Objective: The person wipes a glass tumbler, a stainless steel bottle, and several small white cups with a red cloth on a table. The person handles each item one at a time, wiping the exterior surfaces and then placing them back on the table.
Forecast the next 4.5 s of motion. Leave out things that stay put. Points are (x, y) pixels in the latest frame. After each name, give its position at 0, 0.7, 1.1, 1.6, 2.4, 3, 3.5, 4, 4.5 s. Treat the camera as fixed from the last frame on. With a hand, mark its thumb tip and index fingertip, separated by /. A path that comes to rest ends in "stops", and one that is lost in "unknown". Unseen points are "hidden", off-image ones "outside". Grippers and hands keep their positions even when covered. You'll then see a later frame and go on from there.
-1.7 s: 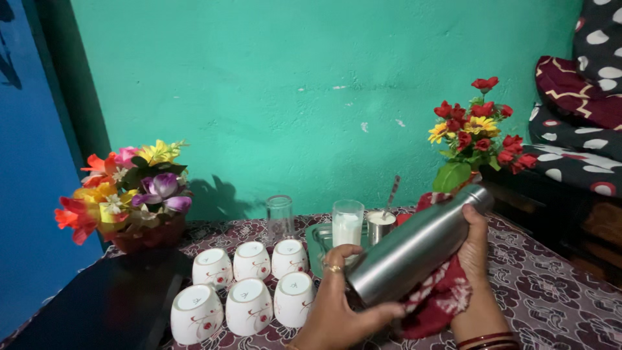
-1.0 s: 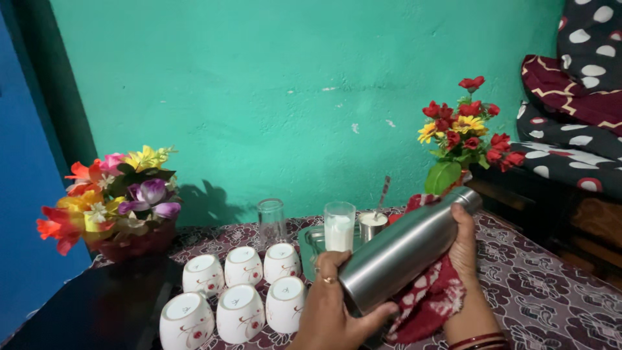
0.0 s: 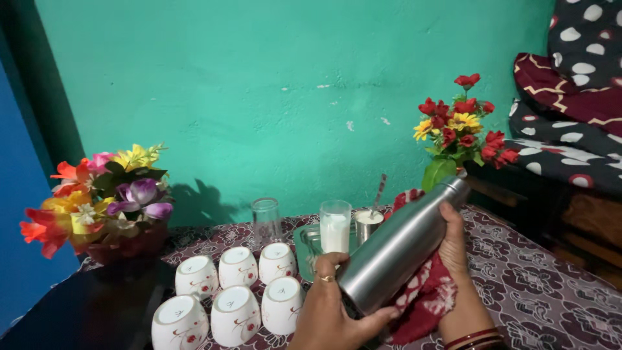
stainless steel bottle: (400, 248) (402, 237) (396, 234) (390, 229) (389, 222) (386, 212) (376, 215) (375, 211) (362, 213)
red and white cloth: (423, 295) (422, 294) (412, 299) (409, 294) (403, 298) (400, 298) (387, 301) (385, 304) (376, 310)
left hand: (386, 306)/(340, 257) (362, 265)/(352, 251) (369, 274)/(346, 251) (375, 288)/(341, 248) (354, 276)/(332, 243) (366, 280)/(338, 244) (339, 260)/(332, 250) (325, 252)/(350, 257) (307, 250)/(348, 264)
right hand: (445, 202)/(416, 201) (441, 205)/(413, 193) (424, 204)/(408, 192) (423, 207)/(396, 199) (405, 216)/(385, 198) (395, 217)/(374, 206) (377, 228)/(370, 205) (371, 233)/(362, 210) (357, 238)/(349, 220)

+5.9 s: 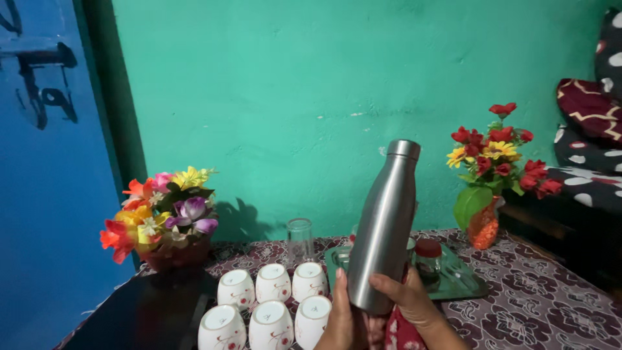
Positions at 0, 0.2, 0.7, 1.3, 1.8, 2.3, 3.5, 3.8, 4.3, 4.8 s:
stainless steel bottle: (385, 229) (382, 230) (381, 219) (384, 231) (387, 239) (277, 192) (244, 215) (244, 216) (246, 223) (246, 223)
empty clear glass tumbler: (300, 240) (300, 240) (300, 240) (300, 240) (300, 240) (300, 240) (300, 240) (300, 240) (301, 237) (296, 217)
red and white cloth: (402, 331) (395, 326) (393, 328) (414, 329) (417, 335) (367, 311) (365, 305) (362, 306) (363, 296) (370, 302)
left hand: (337, 271)/(382, 280) (344, 267)/(349, 267) (405, 234)/(356, 210) (404, 243)/(358, 204) (410, 257)/(360, 210) (302, 196)/(255, 173) (260, 227)/(233, 208) (263, 230)/(222, 210) (316, 241)/(292, 208) (307, 204)/(271, 195)
right hand: (375, 275)/(369, 249) (368, 281)/(372, 250) (365, 293)/(377, 248) (405, 260)/(384, 256) (394, 262)/(378, 257) (367, 262)/(362, 262) (371, 269)/(363, 269) (369, 268)/(361, 271) (375, 263)/(353, 283) (380, 266)/(359, 283)

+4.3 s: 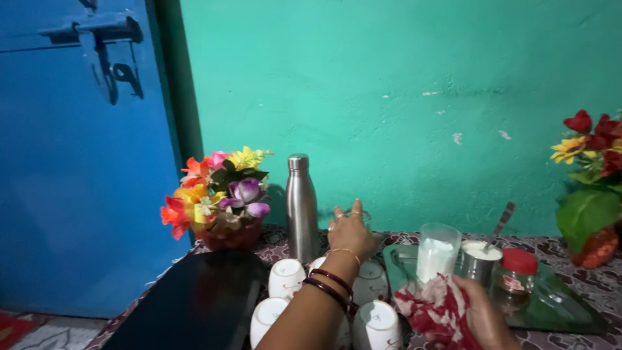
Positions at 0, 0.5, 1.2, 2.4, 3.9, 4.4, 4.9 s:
empty clear glass tumbler: (360, 231) (358, 210) (472, 319) (475, 341) (476, 333) (479, 341) (485, 342)
red and white cloth: (437, 311) (444, 319) outside outside outside outside outside
left hand: (382, 240)/(354, 200) (375, 198)/(332, 184) (508, 343)/(462, 287) outside/(470, 305) (446, 269)/(455, 282) (481, 280)/(465, 289) (477, 279)/(455, 286)
right hand: (454, 275)/(424, 293) (459, 277)/(429, 293) (501, 286)/(480, 270) (507, 345)/(487, 325) (512, 307)/(494, 270) (516, 308)/(499, 272) (517, 311)/(509, 264)

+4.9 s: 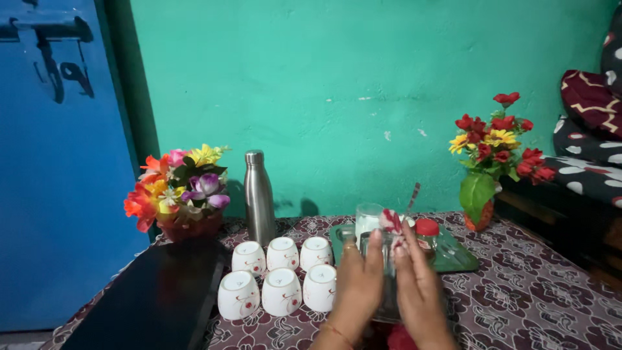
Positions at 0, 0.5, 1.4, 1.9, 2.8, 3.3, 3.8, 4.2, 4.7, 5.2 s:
empty clear glass tumbler: (386, 275) (375, 261) (370, 256) (326, 195) (313, 217) (311, 219) stops
red and white cloth: (399, 332) (395, 327) (395, 321) (382, 298) (361, 301) (366, 300) (375, 296) (370, 300) (360, 327) (362, 329)
left hand: (381, 233)/(372, 244) (386, 235)/(370, 240) (368, 228)/(362, 224) (345, 182)/(309, 173) (329, 210)/(302, 204) (321, 210)/(300, 208) (335, 297)/(311, 253) (330, 293)/(309, 261) (322, 291)/(297, 284) (327, 298)/(296, 287)
right hand: (404, 250)/(403, 222) (400, 247)/(396, 225) (395, 262)/(377, 269) (378, 247)/(367, 258) (361, 267)/(355, 278) (374, 261)/(363, 270) (377, 263)/(365, 263) (354, 251)/(343, 249) (318, 280)/(314, 271) (318, 281)/(313, 274)

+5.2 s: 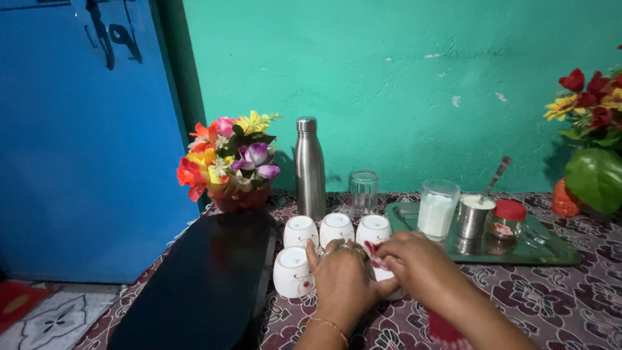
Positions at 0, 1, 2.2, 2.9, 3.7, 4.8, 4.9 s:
red and white cloth: (442, 323) (421, 297) (407, 297) (346, 308) (349, 299) (337, 266) (337, 269)
left hand: (400, 284)/(362, 268) (358, 274)/(326, 236) (345, 278)/(325, 258) (297, 286)/(284, 254) (297, 284)/(281, 252) (300, 244)/(292, 223) (304, 246)/(291, 224)
right hand: (387, 264)/(379, 255) (374, 232)/(370, 220) (335, 255)/(327, 249) (296, 250)/(293, 246) (303, 252)/(298, 252) (300, 218)/(301, 218) (297, 222)/(299, 223)

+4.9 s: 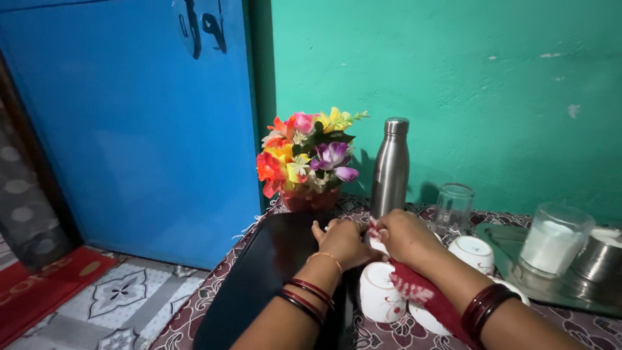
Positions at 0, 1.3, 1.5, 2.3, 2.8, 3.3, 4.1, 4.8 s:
red and white cloth: (424, 294) (428, 295) (428, 297) (463, 299) (462, 295) (472, 261) (455, 292) (453, 293)
left hand: (387, 262)/(370, 234) (385, 262)/(369, 236) (386, 261)/(368, 241) (388, 263)/(366, 232) (388, 261)/(365, 232) (388, 261)/(366, 233) (386, 254)/(364, 227) (385, 248)/(372, 218)
right hand: (379, 233)/(379, 234) (391, 243)/(376, 231) (392, 247)/(390, 238) (424, 247)/(414, 226) (424, 255)/(413, 238) (473, 208)/(464, 199) (448, 257)/(460, 242) (454, 260)/(464, 252)

